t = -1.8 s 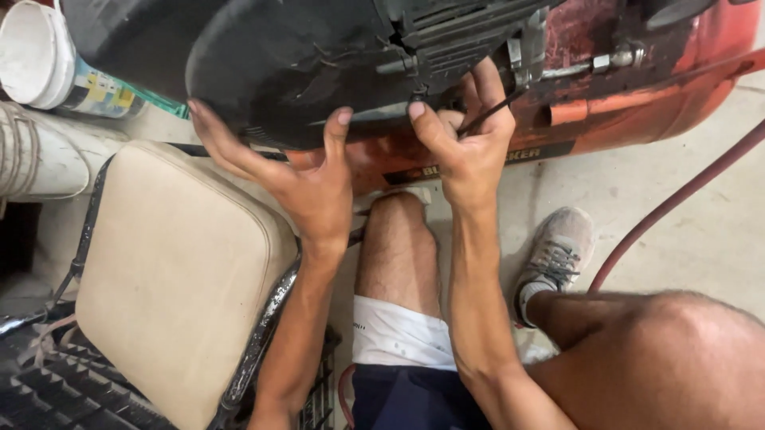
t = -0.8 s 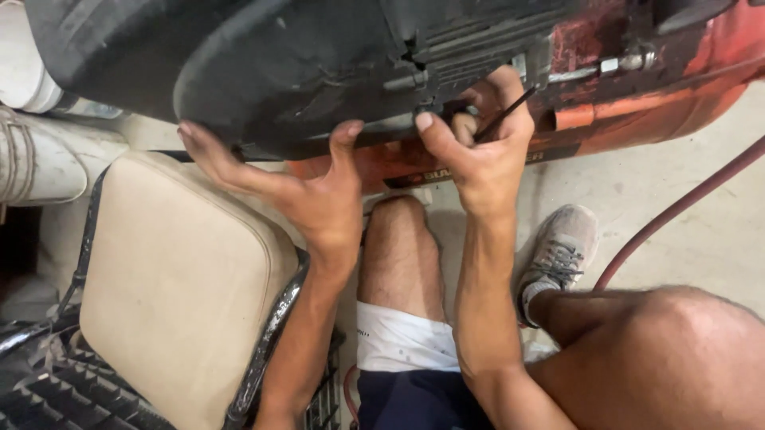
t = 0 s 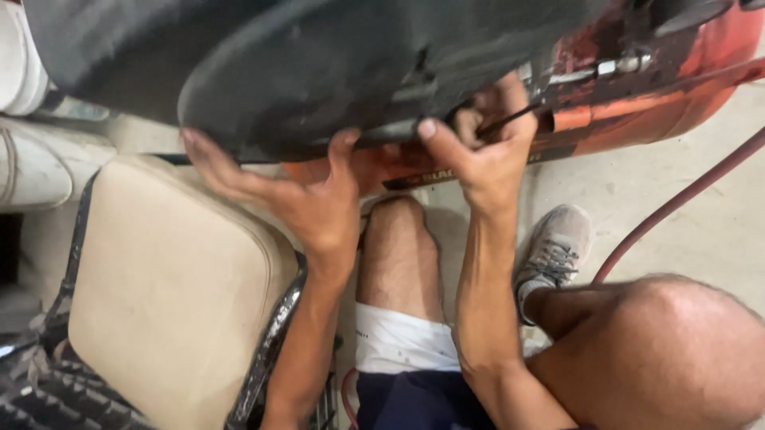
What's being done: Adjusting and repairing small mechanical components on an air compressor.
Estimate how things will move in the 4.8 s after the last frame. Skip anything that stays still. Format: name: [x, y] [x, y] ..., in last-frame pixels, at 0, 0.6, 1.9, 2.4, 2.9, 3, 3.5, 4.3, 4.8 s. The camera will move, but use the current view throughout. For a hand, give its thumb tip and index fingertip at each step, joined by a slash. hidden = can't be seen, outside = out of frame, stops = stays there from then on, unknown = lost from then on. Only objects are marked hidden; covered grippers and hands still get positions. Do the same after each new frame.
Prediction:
black L-shaped hex key: [508, 119] [506, 115] [488, 133] [480, 137] [432, 197] [423, 208] [429, 220] [417, 221] [411, 222]
left hand: [352, 123]/[202, 139] [349, 110]/[193, 130] [334, 118]/[149, 127] [325, 115]/[135, 126] [327, 116]/[133, 131] [329, 116]/[135, 133] [330, 118]/[138, 133] [319, 135]/[133, 150] [317, 134]/[128, 151]
right hand: [430, 128]/[473, 65] [430, 122]/[459, 72] [419, 119]/[463, 78] [420, 131]/[475, 83] [389, 180]/[400, 154] [391, 180]/[409, 158] [386, 186]/[406, 162] [391, 180]/[394, 188] [425, 174]/[395, 165]

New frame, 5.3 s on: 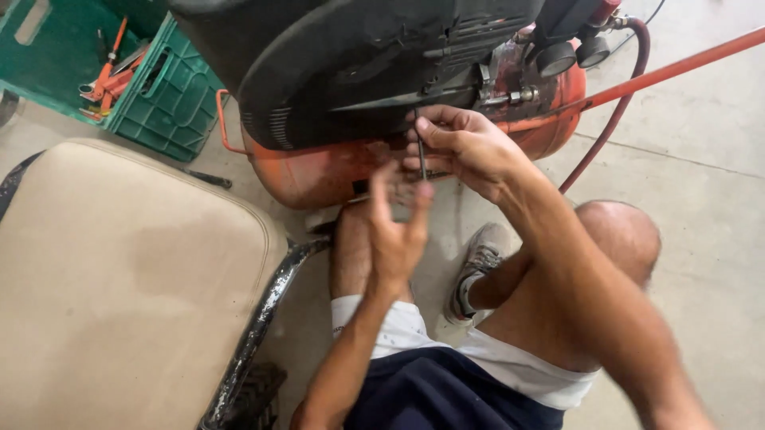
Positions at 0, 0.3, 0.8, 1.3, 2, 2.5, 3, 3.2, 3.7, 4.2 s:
black L-shaped hex key: [421, 148] [424, 154] [433, 136] [433, 129] [435, 134] [435, 133] [443, 128] [441, 126] [426, 128] [434, 129]
left hand: [435, 192]/[402, 166] [431, 179]/[422, 169] [443, 158]/[449, 160] [442, 161]/[451, 162] [455, 172]/[440, 156] [456, 162]/[450, 143] [464, 157]/[455, 152] [456, 157]/[451, 149] [441, 156]/[453, 165] [450, 166]/[442, 148]
right hand: [422, 121]/[413, 119] [430, 120]/[434, 122] [425, 117]/[432, 118] [426, 113]/[432, 115] [431, 107]/[432, 114] [434, 105]/[420, 111] [441, 98]/[422, 105] [432, 115]/[431, 120] [424, 115]/[413, 117] [432, 120]/[413, 114]

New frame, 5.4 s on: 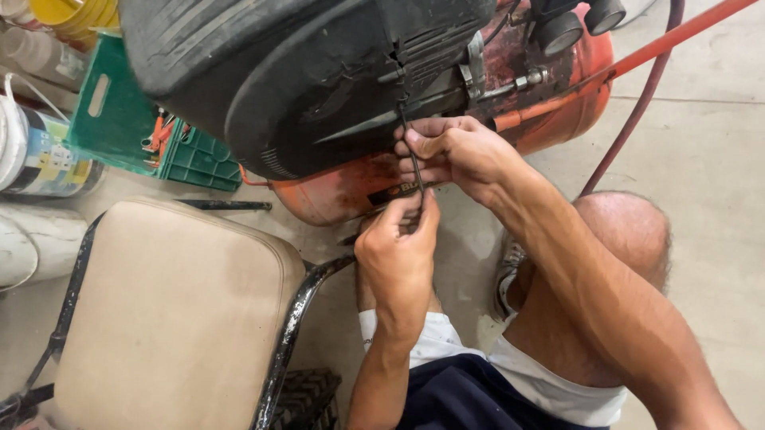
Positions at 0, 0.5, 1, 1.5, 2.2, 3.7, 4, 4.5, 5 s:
black L-shaped hex key: [415, 160] [416, 162] [420, 161] [417, 152] [413, 139] [418, 149] [419, 155] stops
left hand: [431, 189]/[430, 200] [418, 194]/[437, 188] [448, 184]/[452, 185] [164, 90]/[104, 62] [204, 83]/[126, 75] [207, 83]/[130, 80] [206, 87]/[126, 83] stops
right hand: [412, 135]/[403, 137] [413, 133]/[403, 138] [407, 127]/[401, 133] [411, 126]/[409, 128] [407, 126]/[401, 131] [417, 109]/[401, 135] [405, 120]/[402, 131] [407, 121]/[397, 129] [405, 128]/[403, 128]

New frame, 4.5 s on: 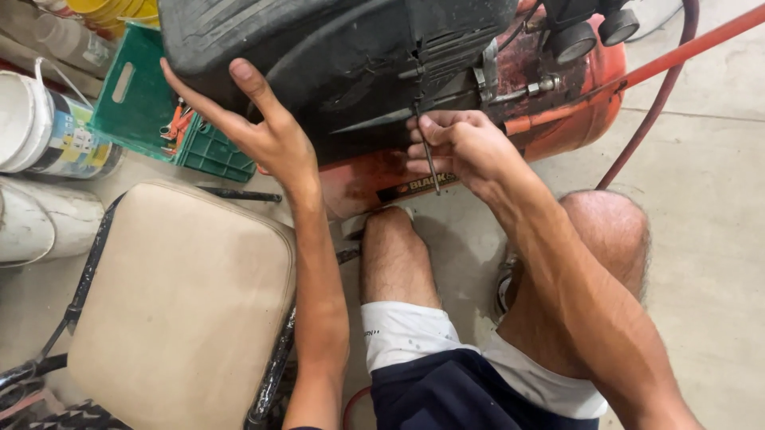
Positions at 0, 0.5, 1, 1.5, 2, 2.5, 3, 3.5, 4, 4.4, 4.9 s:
black L-shaped hex key: [428, 153] [432, 154] [422, 155] [427, 156] [430, 153] [438, 146] [463, 95] [460, 94] [450, 95] [460, 103] [461, 108]
left hand: [240, 77]/[169, 70] [241, 78]/[172, 70] [241, 77]/[172, 67] [405, 185]/[407, 173] [445, 174]/[452, 203] [422, 171]/[439, 192] [428, 120]/[440, 112] [424, 114]/[447, 129] [424, 118]/[442, 120] [426, 116]/[440, 107] [438, 139]/[446, 160]
right hand: [424, 120]/[413, 128] [422, 127]/[420, 126] [415, 122]/[413, 127] [421, 121]/[418, 128] [426, 117]/[419, 125] [444, 126]/[451, 105] [477, 85]/[484, 80] [460, 85]/[477, 79] [451, 85]/[469, 80] [476, 92]/[475, 95] [471, 103]/[474, 97]

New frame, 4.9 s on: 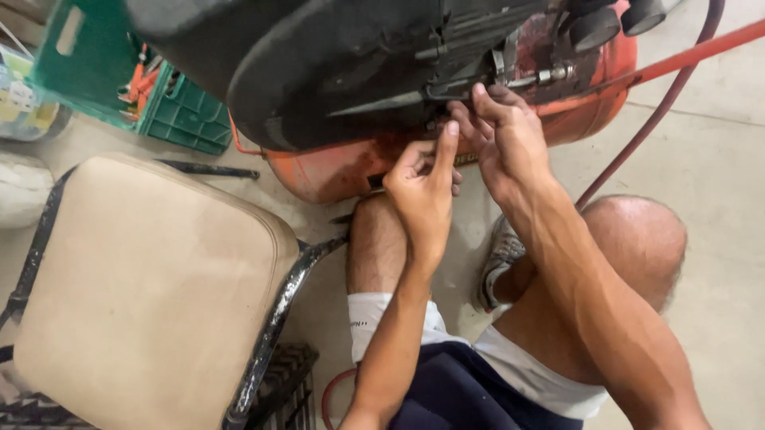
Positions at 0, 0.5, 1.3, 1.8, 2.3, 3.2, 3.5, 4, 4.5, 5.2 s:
black L-shaped hex key: [472, 97] [476, 106] [475, 91] [477, 83] [455, 85] [435, 79] [425, 81] [477, 92] [456, 78] [449, 79]
left hand: [452, 133]/[456, 157] [446, 190]/[456, 206] [169, 65]/[247, 83] [228, 116]/[248, 97] [229, 106]/[245, 90] [227, 116]/[248, 98] [225, 118]/[249, 96] [227, 114]/[250, 93] stops
right hand: [486, 94]/[487, 86] [487, 96]/[494, 103] [455, 91]/[474, 85] [490, 67]/[506, 74] [449, 76]/[464, 76] [436, 68]/[450, 62] [427, 80]/[413, 62] [476, 100]/[481, 84] [468, 66]/[486, 60] [460, 58]/[479, 56]

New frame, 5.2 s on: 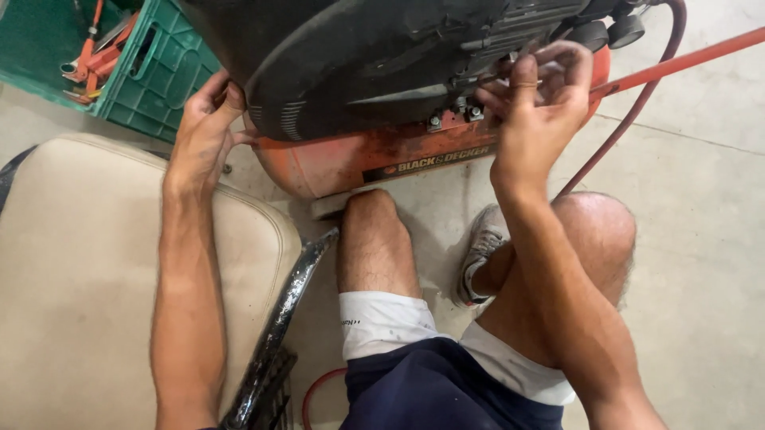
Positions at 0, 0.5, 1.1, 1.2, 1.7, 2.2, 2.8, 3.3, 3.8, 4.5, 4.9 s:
black L-shaped hex key: [507, 75] [504, 81] [504, 81] [498, 88] [513, 71] [495, 94] [513, 75] [509, 69] [495, 62] [521, 67] [516, 69]
right hand: [523, 56]/[542, 56] [523, 68]/[528, 70] [526, 68]/[518, 70] [514, 80]/[505, 77] [534, 53]/[545, 47] [513, 80]/[496, 89] [534, 62]/[535, 61] [520, 63]/[534, 48] [503, 67]/[498, 45] [540, 52]/[551, 51] [532, 54]/[553, 45]

